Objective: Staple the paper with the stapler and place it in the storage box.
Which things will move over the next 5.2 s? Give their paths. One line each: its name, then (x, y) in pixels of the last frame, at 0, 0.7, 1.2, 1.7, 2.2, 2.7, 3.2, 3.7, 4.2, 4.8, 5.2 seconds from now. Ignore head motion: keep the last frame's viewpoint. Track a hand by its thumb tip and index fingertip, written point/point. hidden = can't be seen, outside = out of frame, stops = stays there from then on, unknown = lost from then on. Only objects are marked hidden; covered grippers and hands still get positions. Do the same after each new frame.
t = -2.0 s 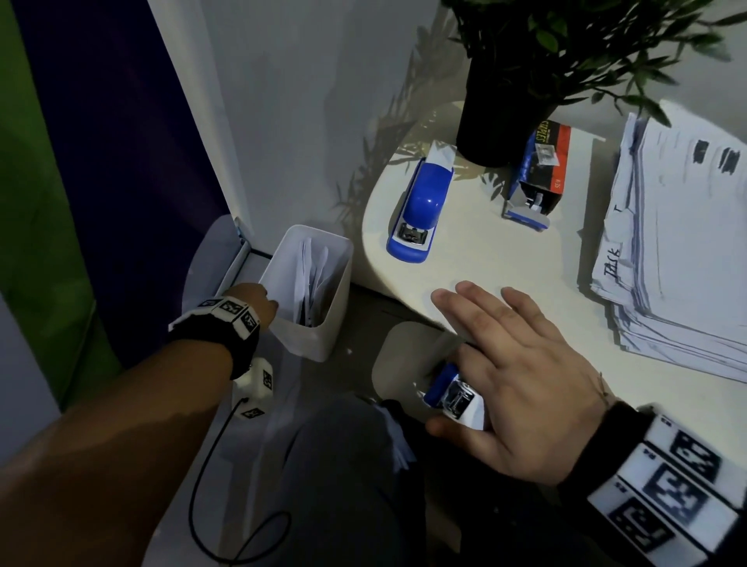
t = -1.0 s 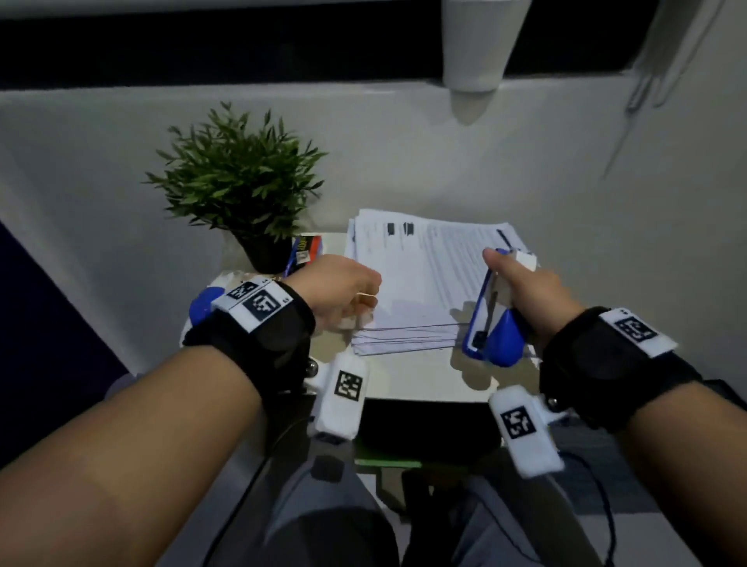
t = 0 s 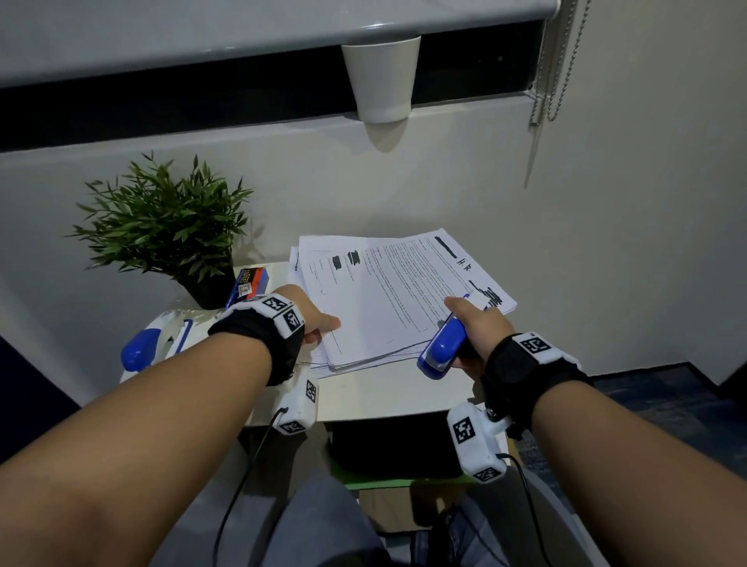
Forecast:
blue and white stapler: (449, 340) (449, 341) (451, 342) (518, 303) (483, 249) (562, 201) (493, 248) (467, 263) (455, 258) (481, 290) (421, 419)
printed letter marked H.R.: (397, 295) (409, 294) (367, 281) (340, 276) (404, 333) (434, 401) (430, 418) (424, 427) (417, 423) (396, 423) (390, 431)
left hand: (339, 321)/(316, 331) (341, 331)/(326, 323) (293, 282)/(287, 287) (231, 231)/(256, 196) (319, 233)/(336, 214) (364, 284)/(342, 314) (412, 284)/(399, 313) (486, 349)/(450, 309) (476, 330)/(430, 316) (389, 321)/(365, 322) (374, 332)/(383, 297)
right hand: (439, 298)/(453, 314) (444, 299)/(454, 315) (449, 302)/(453, 315) (524, 256)/(529, 255) (468, 275)/(461, 241) (593, 148)/(586, 121) (498, 188)/(489, 193) (493, 181)/(477, 230) (478, 190)/(464, 232) (429, 312)/(446, 283) (424, 435)/(413, 379)

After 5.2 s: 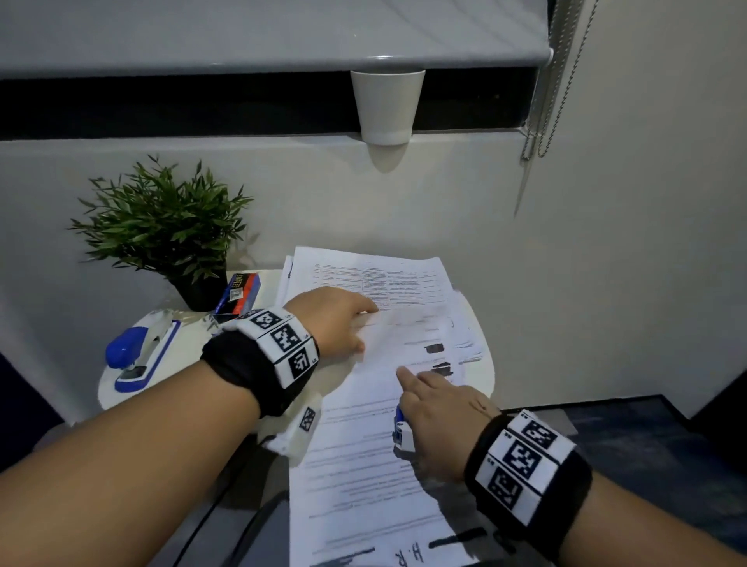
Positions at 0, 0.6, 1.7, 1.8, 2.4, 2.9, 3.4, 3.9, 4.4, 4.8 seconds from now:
blue and white stapler: (403, 433) (476, 301) (463, 386) (464, 388) (475, 395) (475, 255) (388, 325) (390, 339) (369, 338) (392, 320)
printed letter marked H.R.: (371, 444) (378, 428) (364, 503) (363, 509) (360, 519) (349, 498) (345, 488) (347, 479) (356, 476) (361, 473)
left hand: (363, 344)/(373, 310) (336, 322)/(319, 322) (351, 390)/(390, 368) (360, 419)/(389, 392) (330, 428)/(373, 416) (328, 366)/(337, 354) (354, 372)/(352, 365) (401, 409)/(378, 344) (402, 406)/(371, 387) (407, 389)/(388, 371)
right hand: (406, 448)/(397, 392) (442, 315)/(474, 296) (452, 403)/(433, 404) (450, 404)/(432, 405) (446, 426)/(395, 388) (457, 255)/(461, 208) (396, 271)/(415, 262) (402, 262)/(406, 269) (349, 319)/(372, 278) (364, 291)/(386, 297)

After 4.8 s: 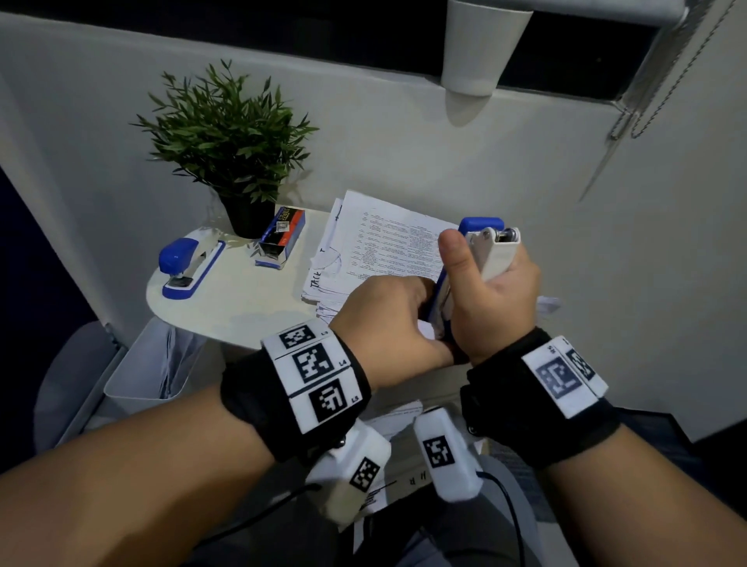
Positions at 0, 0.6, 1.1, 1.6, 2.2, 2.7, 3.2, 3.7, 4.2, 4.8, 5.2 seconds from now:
blue and white stapler: (469, 271) (521, 287) (419, 407) (405, 414) (434, 394) (472, 237) (417, 262) (382, 275) (371, 280) (390, 274) (379, 319)
printed letter marked H.R.: (403, 415) (402, 389) (386, 426) (380, 442) (385, 425) (390, 417) (354, 410) (340, 405) (333, 419) (347, 399) (354, 376)
left hand: (464, 345)/(442, 325) (381, 303)/(386, 292) (365, 350)/(393, 335) (364, 361)/(380, 363) (344, 369)/(362, 364) (347, 293)/(353, 287) (342, 289)/(348, 288) (357, 310)/(356, 300) (383, 362)/(373, 300) (367, 340)/(379, 285) (334, 276)/(338, 262)
right hand: (451, 234)/(464, 248) (487, 295)/(490, 277) (422, 422)/(413, 381) (416, 451)/(423, 391) (429, 415)/(432, 378) (424, 204)/(450, 206) (431, 213)/(421, 230) (395, 220)/(389, 244) (382, 219)/(371, 245) (416, 226)/(396, 238) (362, 339)/(370, 306)

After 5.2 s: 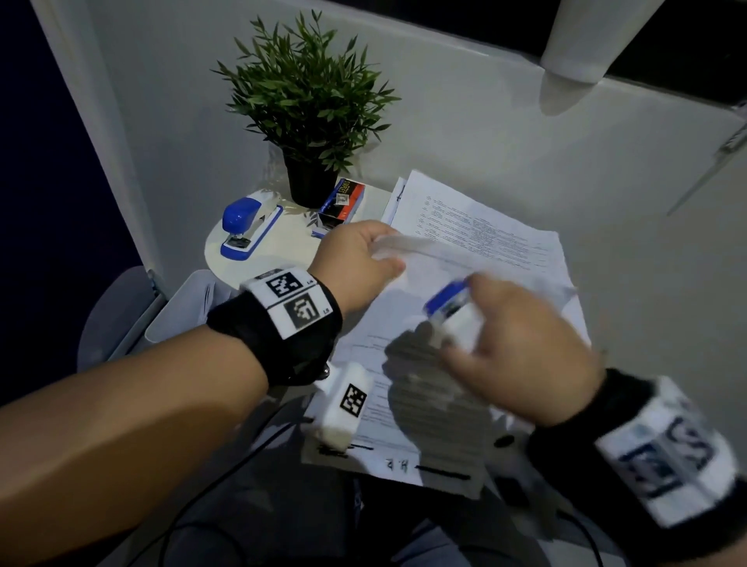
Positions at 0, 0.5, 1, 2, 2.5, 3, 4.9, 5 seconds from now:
blue and white stapler: (455, 316) (454, 383) (450, 377) (464, 443) (476, 430) (437, 355) (202, 290) (209, 291)
printed letter marked H.R.: (411, 368) (412, 415) (407, 427) (389, 421) (391, 419) (389, 422) outside (24, 220)
left hand: (402, 260)/(411, 247) (346, 327)/(378, 328) (324, 347)/(365, 350) (360, 345)/(373, 327) (348, 353)/(364, 347) (353, 350)/(370, 334) outside outside
right hand: (435, 334)/(444, 299) (437, 405)/(453, 366) (422, 389)/(436, 340) (495, 492)/(478, 457) (476, 459)/(454, 408) (434, 366)/(426, 325) (162, 302)/(205, 297) (169, 300)/(210, 296)

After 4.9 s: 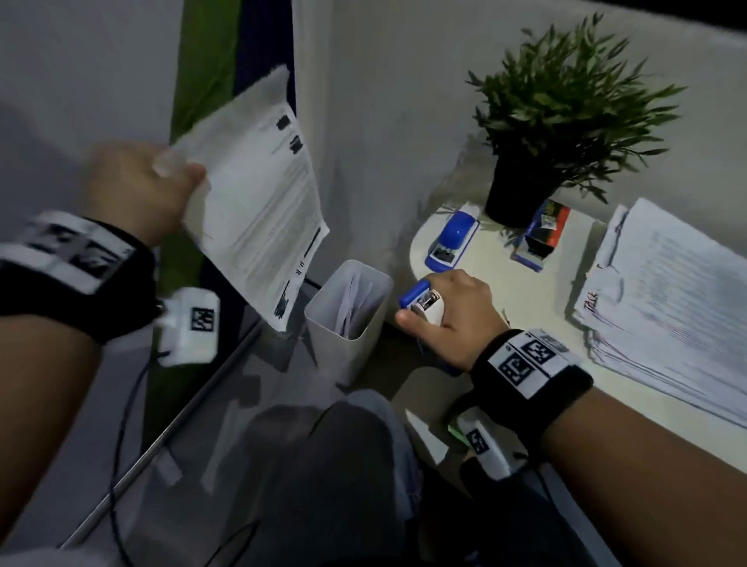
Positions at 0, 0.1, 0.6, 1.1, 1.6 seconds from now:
blue and white stapler: (424, 304) (426, 305) (441, 300) stops
printed letter marked H.R.: (259, 199) (276, 209) (339, 252) (328, 268) (365, 286)
left hand: (211, 161)/(192, 176) (239, 189)/(223, 199) (309, 256)/(308, 264) (290, 286)/(291, 281) (327, 306)/(332, 296)
right hand: (399, 313)/(415, 308) (401, 310)/(416, 307) (414, 289)/(425, 292) (415, 286)/(422, 295) (416, 289)/(422, 300)

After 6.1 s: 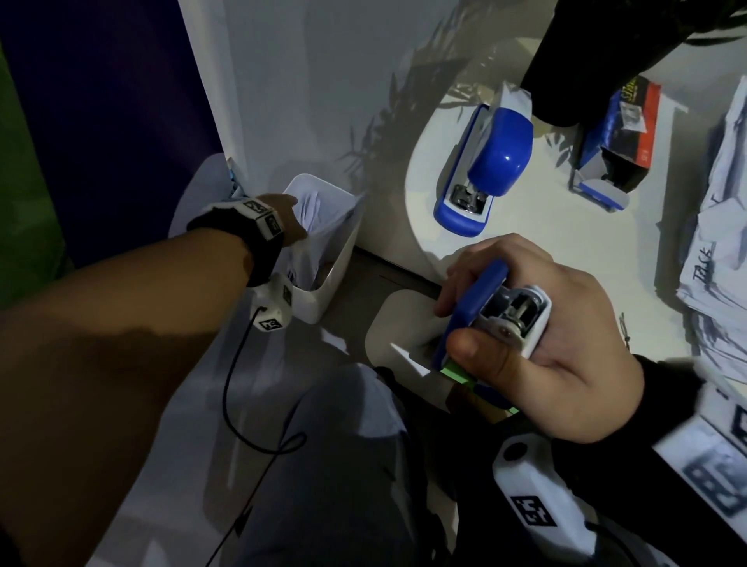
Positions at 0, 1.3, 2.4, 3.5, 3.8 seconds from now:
blue and white stapler: (495, 327) outside outside outside outside
left hand: (299, 226)/(287, 200) outside outside outside outside
right hand: (450, 321)/(449, 304) outside outside outside outside

